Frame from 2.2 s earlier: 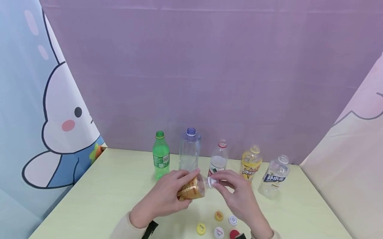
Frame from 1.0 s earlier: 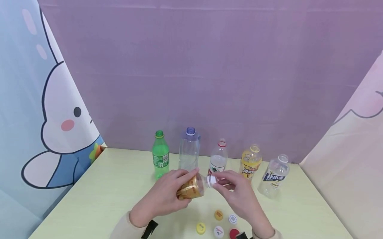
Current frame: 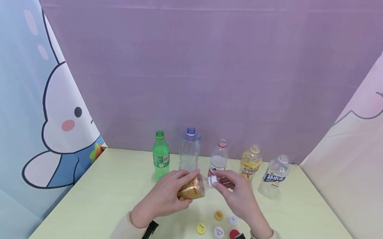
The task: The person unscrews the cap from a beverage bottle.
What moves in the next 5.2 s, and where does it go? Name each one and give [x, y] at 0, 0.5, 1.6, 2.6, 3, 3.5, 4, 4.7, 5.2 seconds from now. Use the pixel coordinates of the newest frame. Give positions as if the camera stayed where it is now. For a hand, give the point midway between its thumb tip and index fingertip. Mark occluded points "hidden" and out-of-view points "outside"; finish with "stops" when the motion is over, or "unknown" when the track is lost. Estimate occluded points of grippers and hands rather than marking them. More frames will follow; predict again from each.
clear bottle with amber label: [189, 189] [189, 189] [188, 189] [184, 184] [176, 182] [173, 175] [167, 169] [146, 159] [139, 161]
white bottle cap: [214, 181] [214, 182] [213, 183] [215, 186] [213, 194] [206, 203] [202, 208] stops
left hand: [195, 186] [194, 186] [194, 187] [187, 181] [180, 179] [177, 171] [168, 166] [145, 154] [137, 155]
right hand: [211, 180] [211, 181] [211, 182] [212, 187] [210, 194] [205, 204] [200, 210] stops

